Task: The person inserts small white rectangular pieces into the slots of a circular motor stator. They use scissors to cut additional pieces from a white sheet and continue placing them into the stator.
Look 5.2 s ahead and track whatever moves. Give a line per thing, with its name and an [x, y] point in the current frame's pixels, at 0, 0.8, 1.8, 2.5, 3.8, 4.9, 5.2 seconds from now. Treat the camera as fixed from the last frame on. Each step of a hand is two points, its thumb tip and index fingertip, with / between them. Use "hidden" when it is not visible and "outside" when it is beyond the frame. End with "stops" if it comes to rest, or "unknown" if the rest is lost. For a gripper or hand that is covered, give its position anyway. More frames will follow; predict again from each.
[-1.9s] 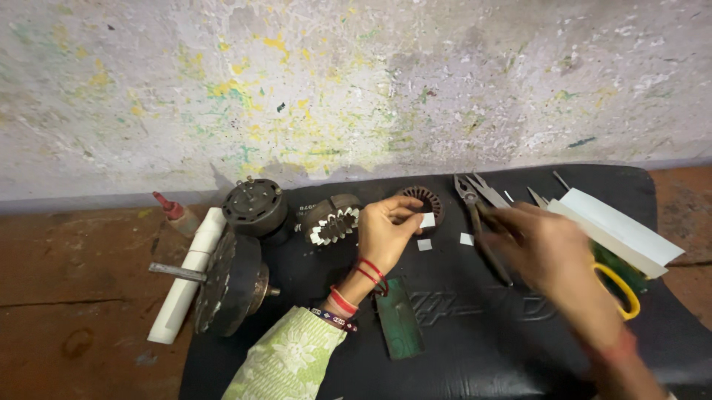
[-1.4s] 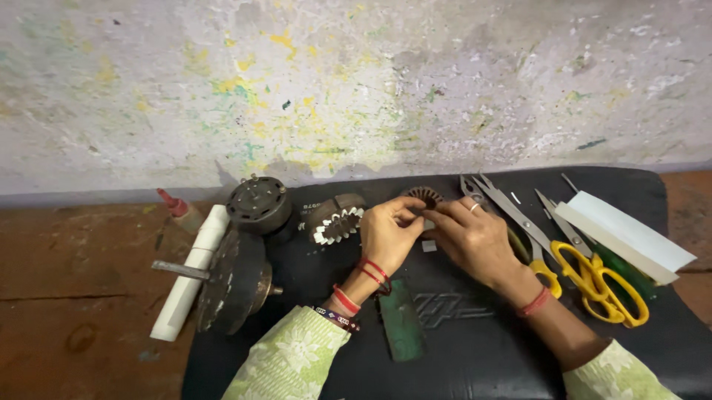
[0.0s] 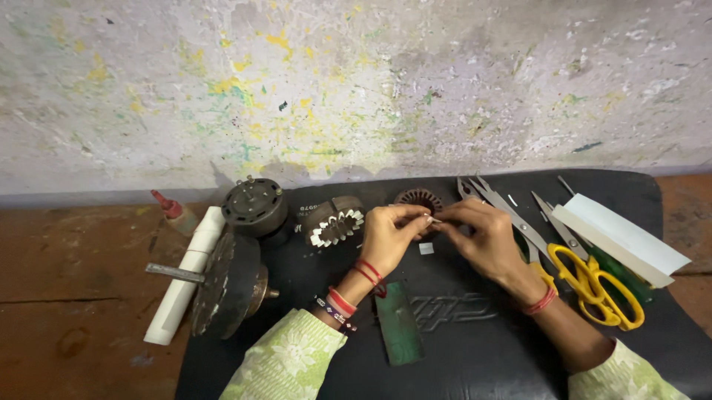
small white rectangular piece: [432, 221] [431, 221] [433, 217] [439, 213] [441, 209] [430, 222] [432, 219]
left hand: [427, 217]/[429, 210] [425, 216]/[436, 218] [419, 221]/[428, 204] [412, 199]/[404, 177] [424, 206]/[424, 189] [418, 207]/[418, 184] [418, 208]/[414, 187]

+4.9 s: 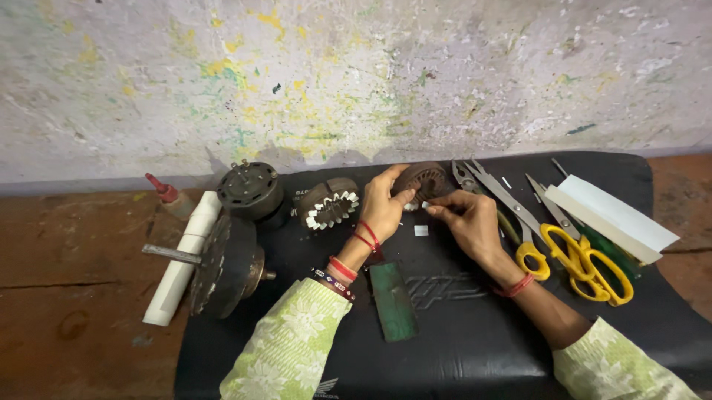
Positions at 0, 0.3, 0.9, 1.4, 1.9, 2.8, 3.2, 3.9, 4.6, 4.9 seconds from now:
right hand: [431, 210]/[434, 201] [434, 207]/[438, 199] [427, 203]/[430, 197] [426, 201]/[431, 196] [426, 203]/[430, 197] [427, 204]/[429, 197] [423, 210]/[429, 201] [418, 214]/[431, 202] [424, 214]/[429, 203] [424, 212]/[430, 201]

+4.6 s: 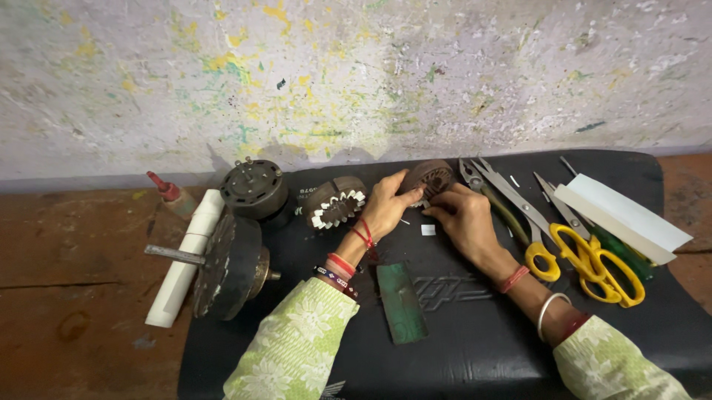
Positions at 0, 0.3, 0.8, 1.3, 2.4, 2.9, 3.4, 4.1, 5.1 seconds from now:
left hand: [420, 191]/[415, 178] [423, 190]/[416, 174] [420, 190]/[411, 174] [422, 188]/[410, 168] [422, 192]/[412, 172] [412, 191]/[424, 187] [428, 194]/[424, 187] [430, 197]/[426, 192] [431, 197]/[430, 190]
right hand: [428, 212]/[433, 202] [428, 211]/[434, 199] [427, 215]/[428, 195] [434, 207]/[437, 194] [429, 207]/[434, 199] [442, 207]/[449, 202] [439, 208]/[448, 199] [434, 213]/[439, 188] [440, 201]/[441, 192]

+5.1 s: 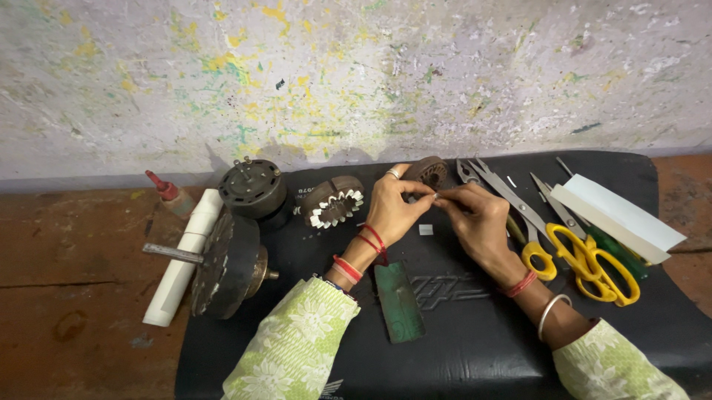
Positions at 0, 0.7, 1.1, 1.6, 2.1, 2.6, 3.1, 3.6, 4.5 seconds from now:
left hand: [430, 197]/[430, 190] [431, 195]/[427, 188] [427, 194]/[422, 190] [424, 192]/[419, 187] [435, 203]/[430, 188] [430, 194]/[426, 187] [433, 205]/[428, 189] [429, 196]/[426, 187] [413, 187]/[434, 157]

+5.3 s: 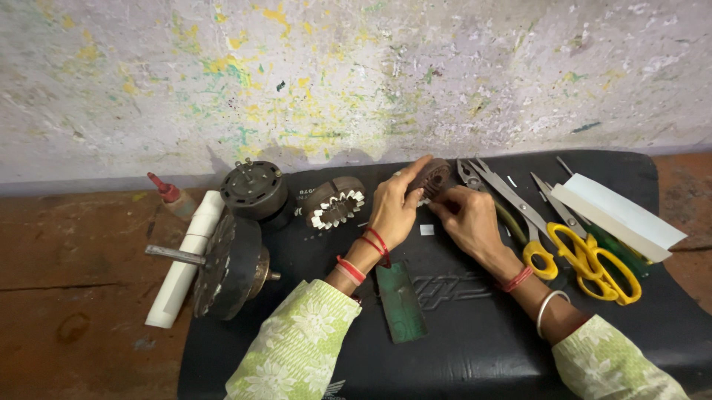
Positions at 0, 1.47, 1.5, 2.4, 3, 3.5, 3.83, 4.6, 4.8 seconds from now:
left hand: [420, 190]/[428, 155] [423, 192]/[432, 157] [424, 192]/[432, 157] [424, 196]/[415, 164] [420, 197]/[419, 169] stops

